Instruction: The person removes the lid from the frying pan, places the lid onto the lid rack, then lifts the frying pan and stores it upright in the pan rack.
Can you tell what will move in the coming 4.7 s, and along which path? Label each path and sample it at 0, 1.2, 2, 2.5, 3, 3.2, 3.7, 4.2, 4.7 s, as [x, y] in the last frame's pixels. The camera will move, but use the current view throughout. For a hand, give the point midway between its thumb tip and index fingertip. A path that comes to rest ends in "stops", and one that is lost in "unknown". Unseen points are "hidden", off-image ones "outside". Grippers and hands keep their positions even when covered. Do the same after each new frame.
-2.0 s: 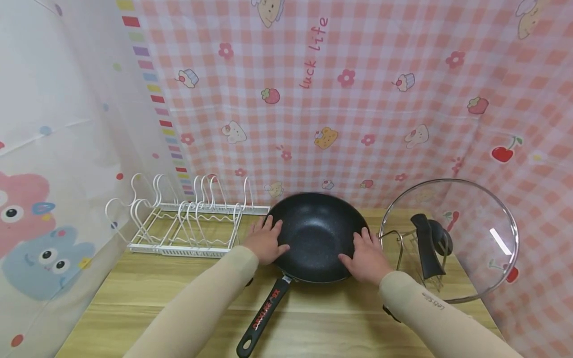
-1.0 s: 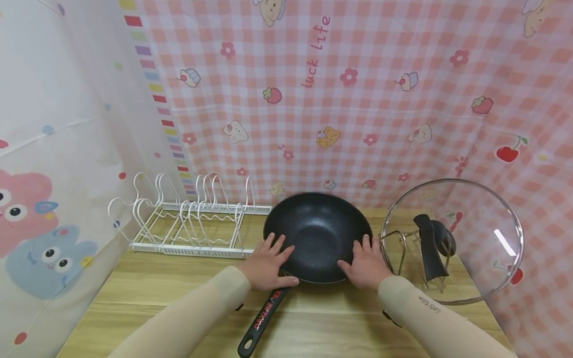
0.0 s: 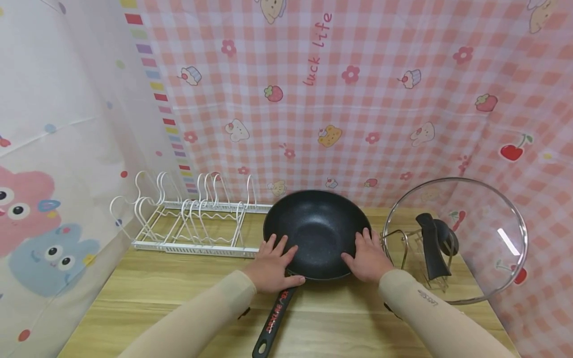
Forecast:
right hand: [346, 240] [337, 243] [332, 242] [334, 240] stops

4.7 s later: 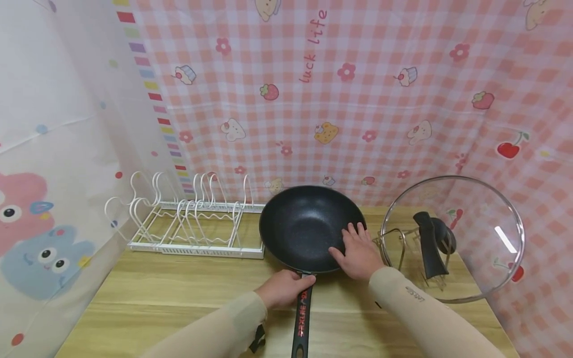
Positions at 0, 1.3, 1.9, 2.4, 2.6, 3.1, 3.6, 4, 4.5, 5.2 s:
left hand: [305, 282] [314, 278] [313, 277] [314, 277] [315, 277] [315, 276] [317, 273] stops
right hand: [333, 236] [319, 272] [303, 306] [293, 316] [291, 315] [289, 314] [293, 315] [294, 318] [299, 317] [301, 315]

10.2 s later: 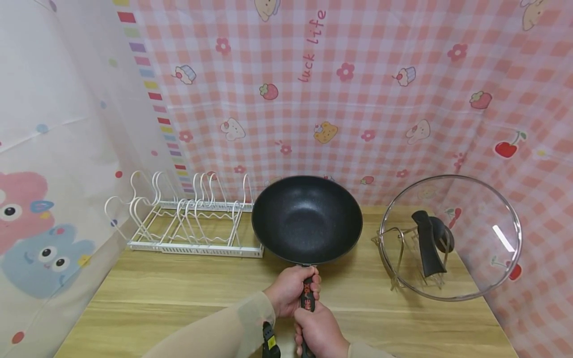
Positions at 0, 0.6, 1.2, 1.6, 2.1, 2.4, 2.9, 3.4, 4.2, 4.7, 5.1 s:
black frying pan: [307, 220] [307, 219] [307, 216] [307, 215] [308, 212] [307, 210] [308, 209] [307, 206] [307, 203] [306, 199] [306, 197]
left hand: [314, 268] [314, 267] [314, 265] [314, 265] [314, 263] [314, 262] [315, 260] [315, 258] [313, 256] stops
right hand: [292, 310] [292, 308] [292, 307] [293, 308] [293, 307] [293, 306] [293, 304] [293, 302] [293, 301] stops

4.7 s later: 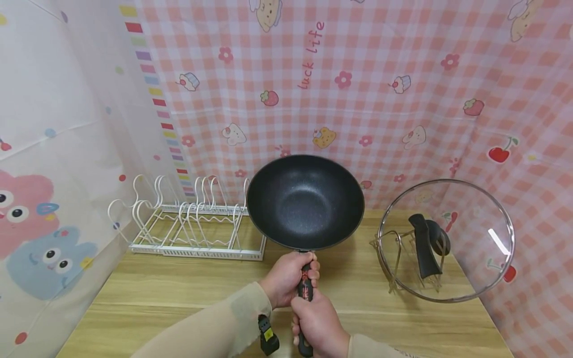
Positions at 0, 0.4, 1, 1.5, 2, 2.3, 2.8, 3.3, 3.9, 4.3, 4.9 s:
black frying pan: [305, 202] [305, 200] [305, 197] [305, 194] [303, 192] [301, 190] [300, 187] [298, 185] [296, 182] stops
left hand: [311, 255] [312, 253] [311, 251] [310, 249] [310, 246] [309, 246] [307, 243] [307, 240] stops
right hand: [290, 300] [290, 298] [289, 295] [289, 294] [288, 292] [287, 292] [285, 289] [283, 288] stops

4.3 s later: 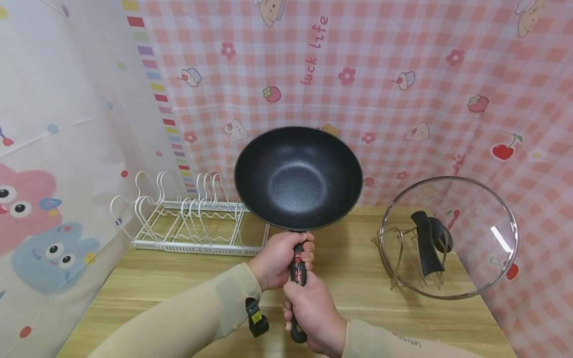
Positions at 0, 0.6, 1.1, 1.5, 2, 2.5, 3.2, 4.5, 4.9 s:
black frying pan: [298, 178] [297, 177] [296, 176] [295, 175] [290, 175] [282, 173] [273, 173] [259, 174] [255, 176]
left hand: [307, 235] [307, 235] [306, 235] [305, 233] [300, 234] [293, 232] [285, 232] [273, 233] [270, 233]
right hand: [284, 283] [282, 285] [281, 285] [280, 284] [275, 285] [267, 283] [260, 285] [248, 287] [246, 286]

